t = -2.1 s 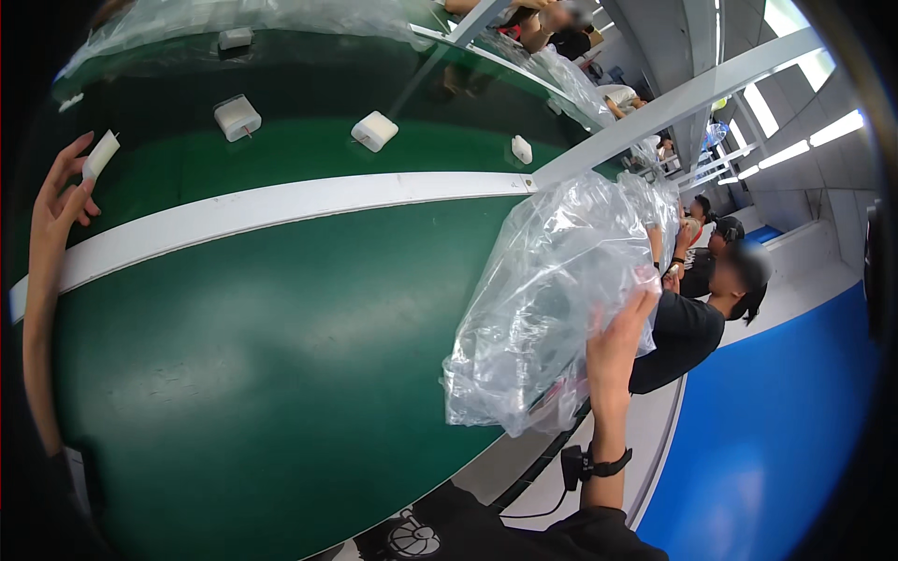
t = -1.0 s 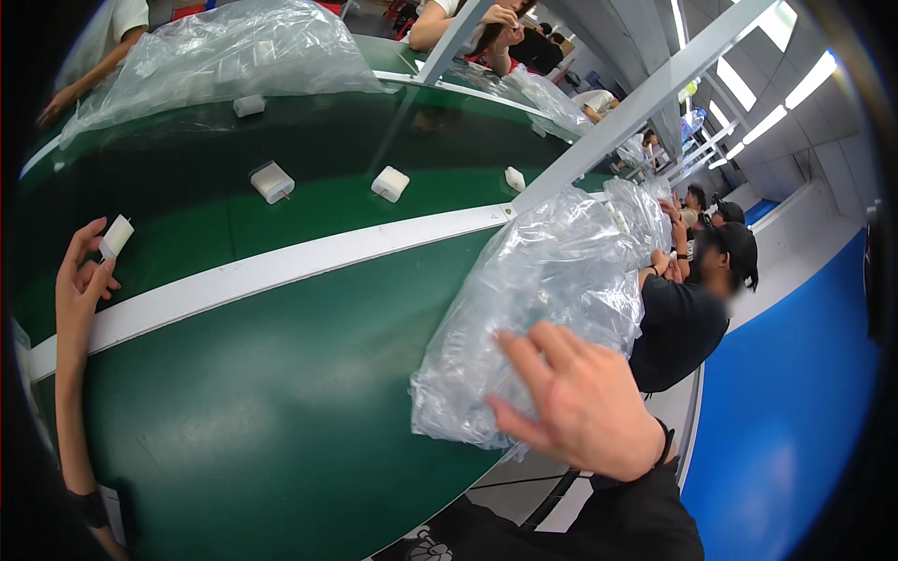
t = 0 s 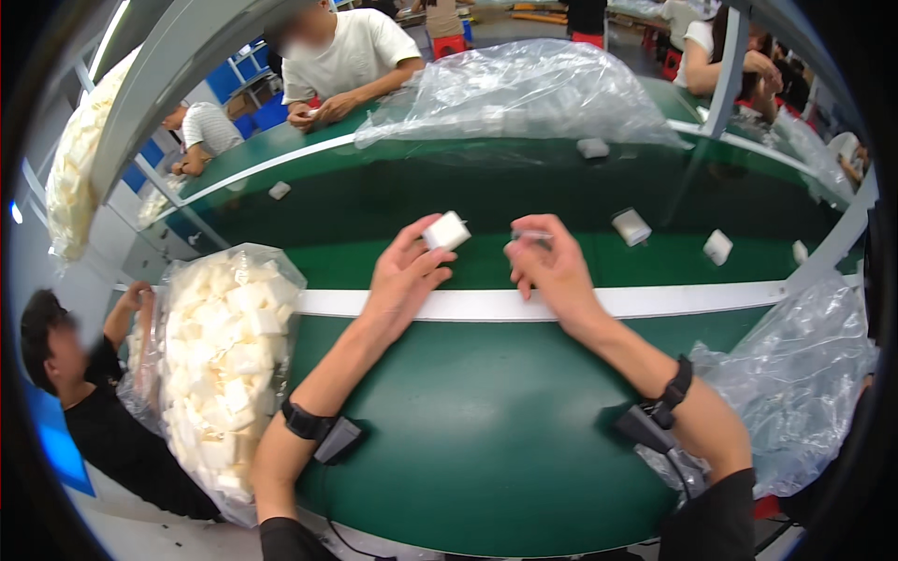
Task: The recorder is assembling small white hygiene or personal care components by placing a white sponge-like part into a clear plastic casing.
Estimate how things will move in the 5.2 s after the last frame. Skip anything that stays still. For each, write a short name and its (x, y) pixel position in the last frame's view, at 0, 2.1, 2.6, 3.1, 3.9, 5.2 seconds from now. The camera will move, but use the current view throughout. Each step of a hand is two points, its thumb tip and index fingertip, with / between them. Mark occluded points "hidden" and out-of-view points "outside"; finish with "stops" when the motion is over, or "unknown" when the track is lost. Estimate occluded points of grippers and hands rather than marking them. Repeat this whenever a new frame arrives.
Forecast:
white sponge-like block: (446, 233) (463, 273) (474, 258) (487, 264) (478, 269) (490, 277)
clear plastic casing: (530, 236) (497, 265) (500, 256) (497, 263) (484, 270) (494, 277)
left hand: (440, 254)/(439, 218) (468, 267)/(468, 266) (462, 262)/(462, 253) (472, 279)/(469, 264) (471, 292)/(467, 246) (466, 289)/(473, 275)
right hand: (507, 251)/(514, 232) (495, 268)/(493, 251) (504, 263)/(498, 242) (496, 274)/(491, 254) (488, 292)/(484, 248) (491, 285)/(486, 270)

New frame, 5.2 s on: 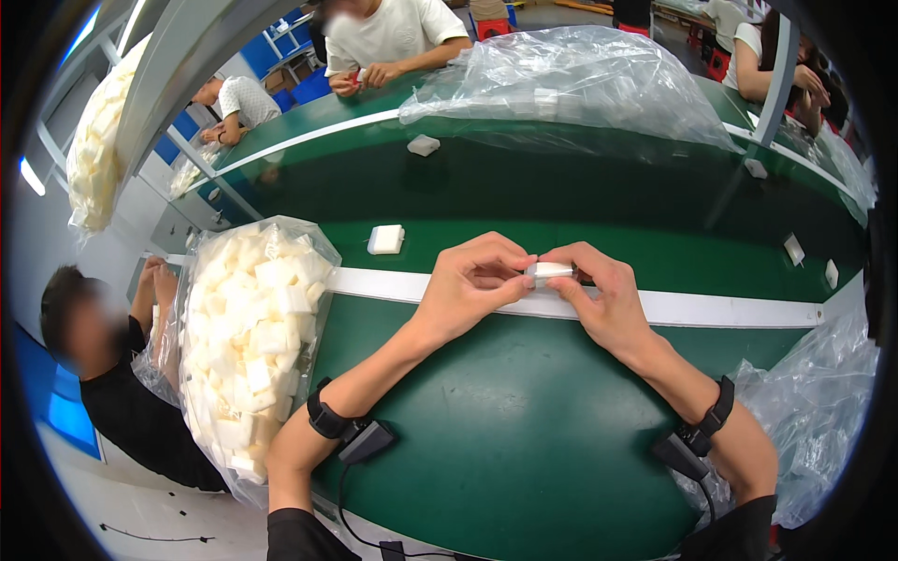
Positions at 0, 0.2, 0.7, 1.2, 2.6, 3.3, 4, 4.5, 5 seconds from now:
clear plastic casing: (554, 272) (552, 266) (548, 259) (546, 267) (543, 266) (539, 259) (538, 259) (542, 271) (542, 259)
left hand: (522, 283)/(532, 268) (523, 281)/(530, 261) (515, 263)/(518, 234) (517, 278)/(519, 266) (529, 299)/(530, 243) (530, 296)/(537, 224) (523, 280)/(521, 223) (536, 308)/(530, 251) (530, 300)/(529, 236)
right hand: (551, 281)/(546, 264) (548, 277)/(545, 260) (549, 271)/(546, 239) (545, 271)/(545, 255) (544, 298)/(542, 240) (537, 305)/(540, 250) (544, 299)/(535, 236) (548, 305)/(542, 249) (548, 294)/(545, 233)

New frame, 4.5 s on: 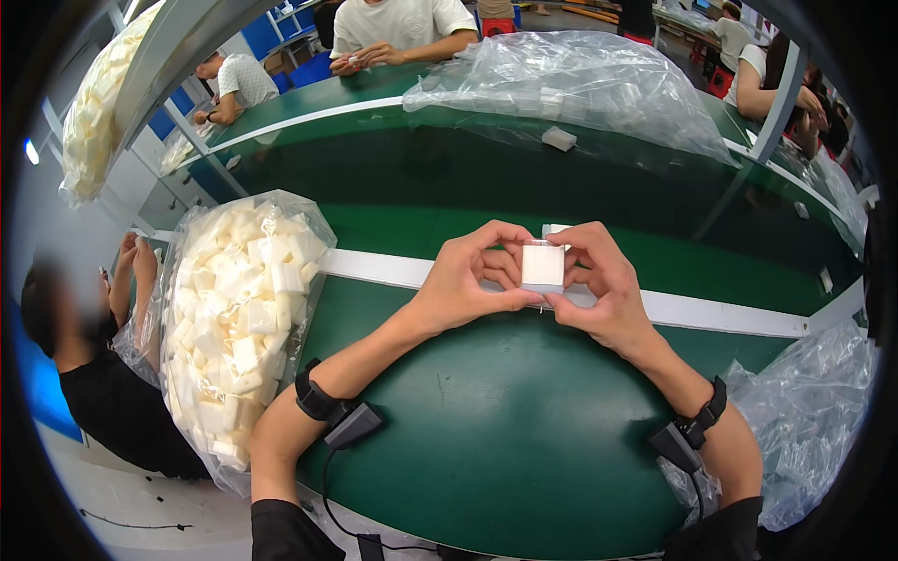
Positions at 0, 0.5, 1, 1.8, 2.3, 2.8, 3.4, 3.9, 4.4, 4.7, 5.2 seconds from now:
white sponge-like block: (543, 266) (542, 255) (541, 227) stops
clear plastic casing: (543, 264) (541, 253) (655, 249) stops
white sponge-like block: (556, 231) (556, 231) (556, 231) (519, 270) (524, 275) (518, 274) (516, 275) (516, 276) (519, 275) (515, 278) (507, 274)
left hand: (537, 300)/(533, 243) (531, 292)/(533, 228) (521, 261)/(507, 190) (522, 255)/(535, 247) (520, 257)/(536, 250) (519, 256)/(534, 248) (516, 252)/(531, 247) (518, 257)/(533, 251) (513, 257)/(528, 251) (514, 261)/(529, 254) (507, 256)/(524, 252)
right hand: (548, 298)/(546, 242) (549, 287)/(551, 226) (563, 272)/(568, 203) (625, 409)/(644, 392) (776, 478)/(802, 464) (735, 500)/(762, 476) (734, 491)/(755, 467) (793, 480)/(801, 470) (791, 471)/(796, 473) (790, 453)/(797, 455) (760, 462)/(800, 426)

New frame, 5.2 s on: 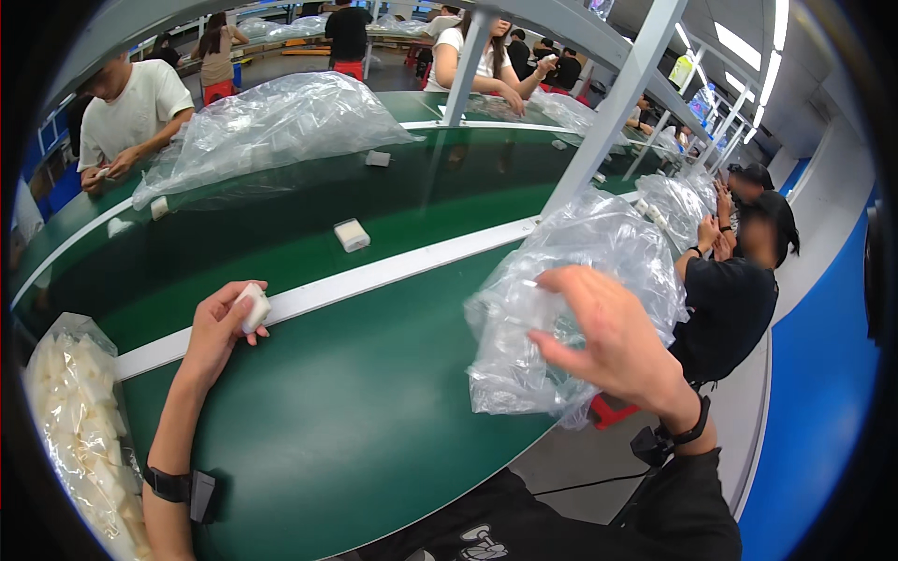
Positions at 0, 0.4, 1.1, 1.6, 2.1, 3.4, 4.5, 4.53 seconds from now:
white sponge-like block: (253, 309) (231, 302) (230, 298) (234, 301) (234, 312) (241, 309) (250, 284) (249, 283)
clear plastic casing: (544, 309) (240, 280) (263, 279) (259, 272) (254, 286) (263, 288) (258, 280) (258, 279)
left hand: (249, 295)/(263, 288) (229, 292)/(240, 286) (227, 294)/(235, 286) (235, 300)/(237, 289) (242, 307)/(239, 299) (239, 298)/(243, 302) (244, 303)/(238, 288) (244, 303)/(237, 285)
right hand: (547, 323)/(561, 276) (248, 311)/(232, 264) (268, 292)/(243, 266) (257, 283)/(250, 264) (258, 279)/(249, 272) (264, 287)/(256, 273) (263, 294)/(252, 265) (262, 294)/(251, 264)

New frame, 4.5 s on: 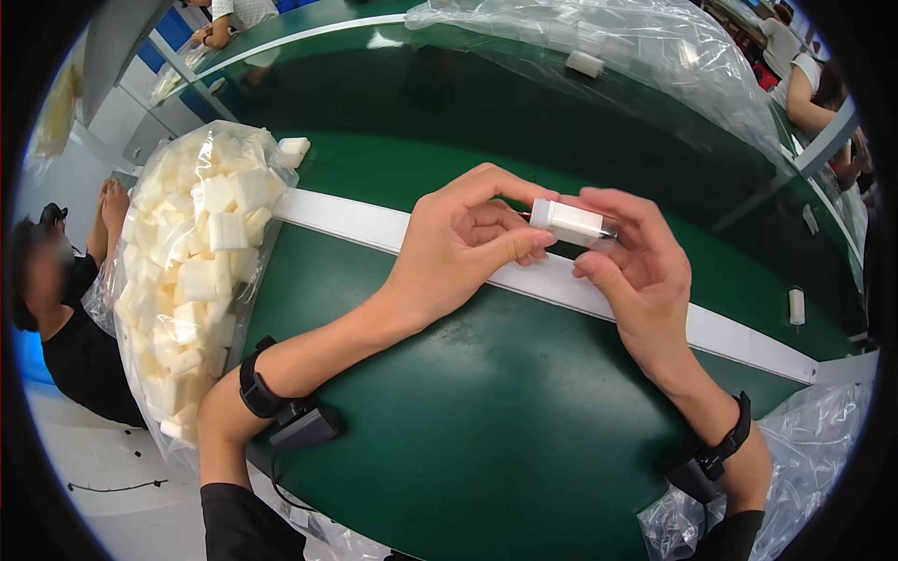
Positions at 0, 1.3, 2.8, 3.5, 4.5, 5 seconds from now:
white sponge-like block: (568, 223) (573, 229) (564, 228) (568, 236) (577, 243) (577, 255)
clear plastic casing: (585, 227) (586, 232) (573, 229) (576, 236) (584, 243) (584, 255)
left hand: (543, 244)/(545, 208) (530, 248)/(547, 219) (536, 251)/(544, 219) (527, 241)/(539, 214) (535, 249)/(558, 228) (544, 274)/(555, 240)
right hand: (581, 255)/(587, 198) (582, 253)/(593, 217) (578, 245)/(582, 204) (578, 247)/(581, 222) (574, 253)/(579, 232) (584, 267)/(575, 242)

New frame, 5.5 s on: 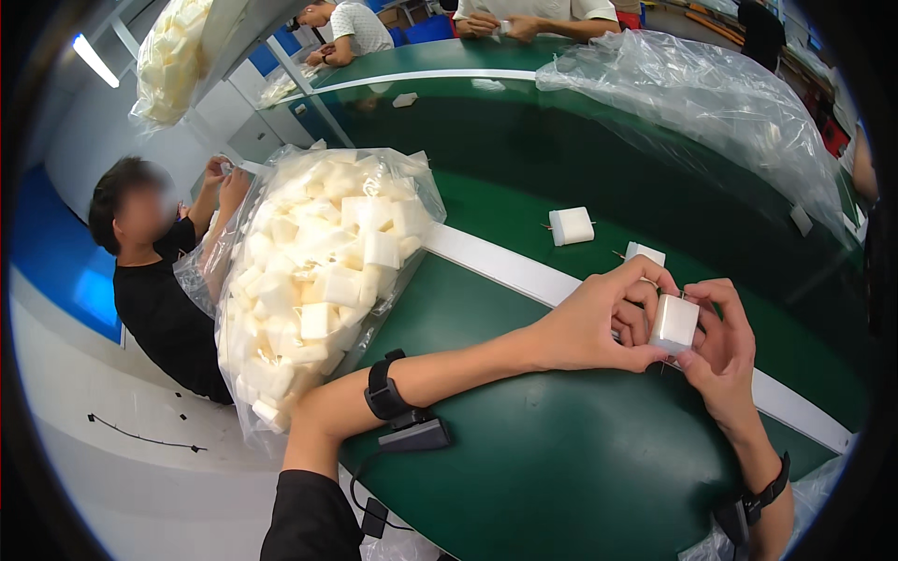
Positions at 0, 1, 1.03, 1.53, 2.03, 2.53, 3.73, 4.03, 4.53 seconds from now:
white sponge-like block: (675, 324) (683, 308) (682, 306) (682, 308) (676, 320) (656, 311) (677, 317) (649, 246) (649, 246)
clear plastic casing: (676, 320) (686, 304) (685, 302) (685, 302) (681, 315) (659, 305) (680, 312) (654, 244) (654, 244)
white sponge-like block: hidden (442, 172) (442, 172) (442, 172) (442, 172) (442, 172) (442, 172) (442, 172) (556, 217)
left hand: (655, 363)/(670, 298) (661, 346)/(685, 262) (657, 345)/(681, 261) (658, 347)/(680, 256) (650, 355)/(680, 273) (652, 357)/(675, 269) (659, 357)/(682, 281) (642, 281)/(628, 197) (566, 230)/(555, 202)
right hand: (679, 353)/(690, 289) (681, 350)/(712, 277) (676, 348)/(708, 274) (673, 343)/(706, 280) (668, 357)/(706, 294) (658, 361)/(692, 286) (671, 353)/(697, 287) (680, 318)/(713, 247) (632, 459)/(630, 442)

